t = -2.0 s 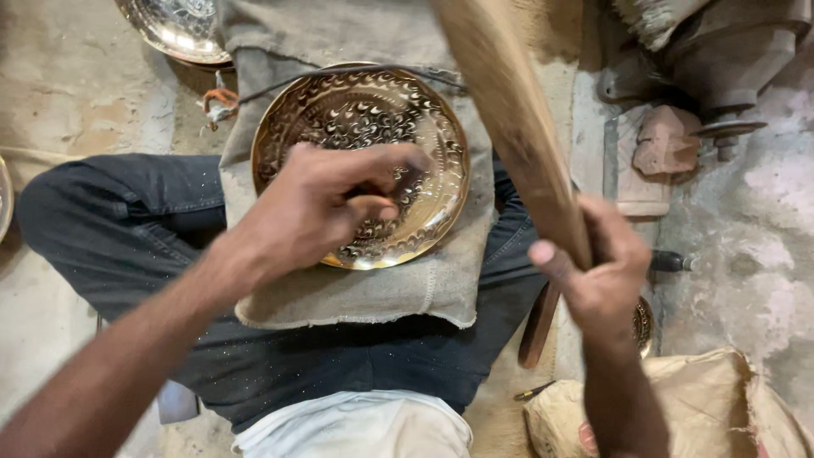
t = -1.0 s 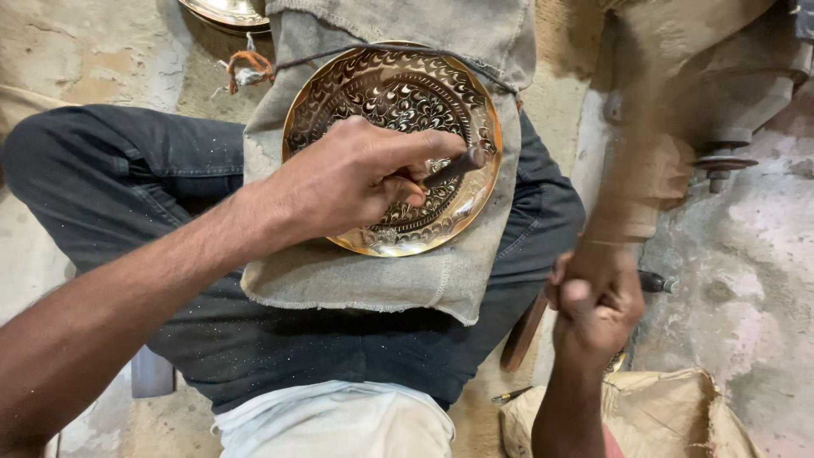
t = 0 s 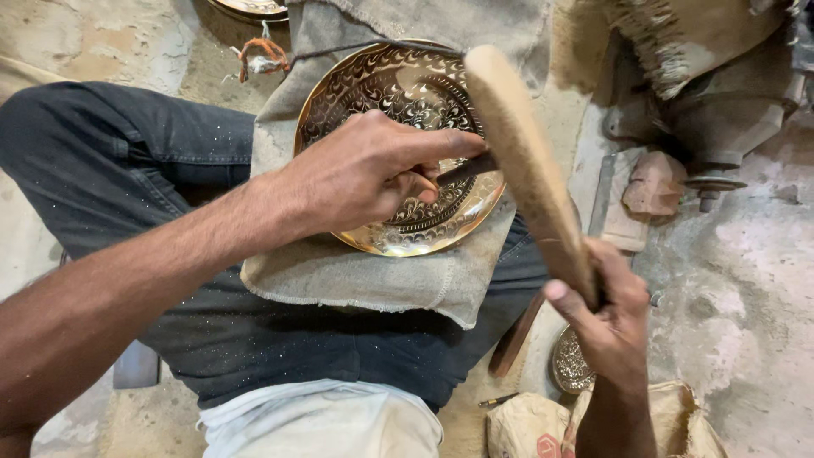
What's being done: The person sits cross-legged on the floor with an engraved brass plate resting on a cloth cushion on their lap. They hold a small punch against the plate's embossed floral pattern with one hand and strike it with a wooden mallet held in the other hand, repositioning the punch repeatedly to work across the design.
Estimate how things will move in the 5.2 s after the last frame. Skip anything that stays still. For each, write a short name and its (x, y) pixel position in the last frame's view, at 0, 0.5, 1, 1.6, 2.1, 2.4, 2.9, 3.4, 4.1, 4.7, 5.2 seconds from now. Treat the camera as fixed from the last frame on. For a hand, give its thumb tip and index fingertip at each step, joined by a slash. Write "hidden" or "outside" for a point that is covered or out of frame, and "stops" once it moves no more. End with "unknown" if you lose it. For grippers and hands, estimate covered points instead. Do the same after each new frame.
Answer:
long wooden mallet stick: (534, 178) (607, 169) (635, 251) (560, 276) (538, 293) (534, 303) (495, 287) (573, 304) (546, 290) (588, 198) (591, 178)
small dark metal punch: (463, 170) (467, 170) (460, 193) (460, 201) (458, 204) (455, 206) (455, 207) (453, 206) (453, 206) (452, 173) (454, 172)
left hand: (429, 175)/(489, 140) (430, 181)/(483, 149) (419, 195)/(473, 181) (417, 203)/(478, 188) (424, 212)/(487, 188) (422, 215)/(489, 189) (410, 213)/(476, 191) (417, 212)/(489, 193) (419, 213)/(486, 192) (417, 190)/(477, 155) (417, 189)/(476, 148)
right hand: (554, 283)/(567, 252) (551, 290)/(565, 261) (533, 331)/(533, 300) (503, 345)/(500, 321) (497, 348)/(495, 327) (488, 347)/(487, 329) (477, 358)/(466, 341) (481, 353)/(481, 332) (481, 349)/(481, 326) (538, 221)/(558, 225) (533, 207)/(548, 194)

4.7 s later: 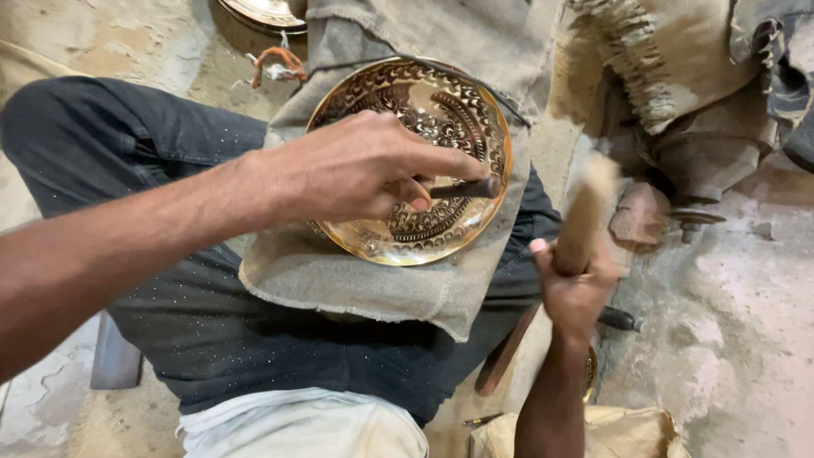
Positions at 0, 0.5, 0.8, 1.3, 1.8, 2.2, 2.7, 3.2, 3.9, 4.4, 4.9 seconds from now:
long wooden mallet stick: (582, 223) (587, 203) (678, 206) (528, 185) (635, 195) (543, 195) (646, 193) (648, 185) (582, 165) (618, 172) (551, 239)
small dark metal punch: (460, 190) (462, 189) (462, 190) (459, 191) (460, 190) (460, 190) (462, 189) (466, 183) (445, 162) (443, 160) (481, 221)
left hand: (425, 203)/(486, 173) (425, 202)/(484, 167) (428, 204)/(483, 172) (418, 197)/(479, 175) (405, 181)/(493, 168) (421, 192)/(488, 174) (410, 184)/(480, 171) (434, 181)/(488, 161) (420, 178)/(462, 139) (409, 175)/(450, 136) (438, 216)/(505, 210)
right hand: (534, 242)/(553, 246) (530, 228)/(546, 216) (533, 231)/(552, 223) (520, 226)/(527, 207) (516, 223)/(540, 211) (509, 231)/(523, 208) (513, 235)/(529, 238) (527, 232)/(546, 221) (546, 272)/(589, 226) (592, 250)/(615, 205) (519, 314)/(542, 282)

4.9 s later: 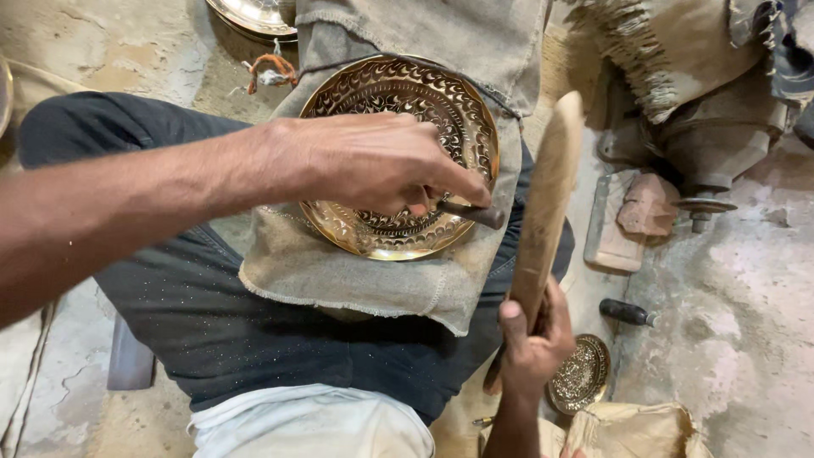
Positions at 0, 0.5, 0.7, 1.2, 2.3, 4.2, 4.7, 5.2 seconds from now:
long wooden mallet stick: (543, 229) (521, 250) (547, 241) (525, 211) (528, 239) (514, 210) (499, 132) (541, 108)
small dark metal punch: (468, 211) (468, 214) (456, 183) (456, 183) (457, 187) hidden (268, 344) (307, 153)
engraved floral brass plate: (396, 158) (396, 158) (396, 158) (396, 158) (396, 158) (396, 158) (396, 158) (418, 167)
left hand: (426, 209)/(491, 200) (427, 199)/(488, 200) (421, 191)/(483, 166) (421, 191)/(481, 160) (420, 198)/(477, 170) outside (313, 417)/(342, 382) (335, 208)/(328, 139)
right hand: (513, 304)/(537, 272) (501, 321)/(528, 285) (514, 307)/(535, 278) (535, 293)/(544, 266) (527, 299)/(541, 262) (482, 295)/(496, 274) (463, 226)/(507, 203) (495, 198)/(537, 171)

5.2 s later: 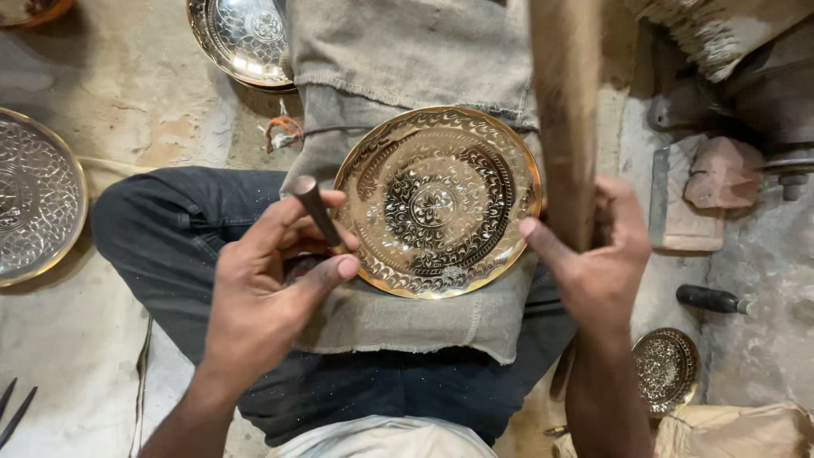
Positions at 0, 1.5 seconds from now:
long wooden mallet stick: (566, 114) (542, 45)
small dark metal punch: (320, 216) (375, 85)
engraved floral brass plate: (438, 202) (418, 201)
left hand: (355, 266)/(339, 197) (350, 139)/(379, 75)
right hand: (528, 220)/(572, 184) (536, 160)/(548, 105)

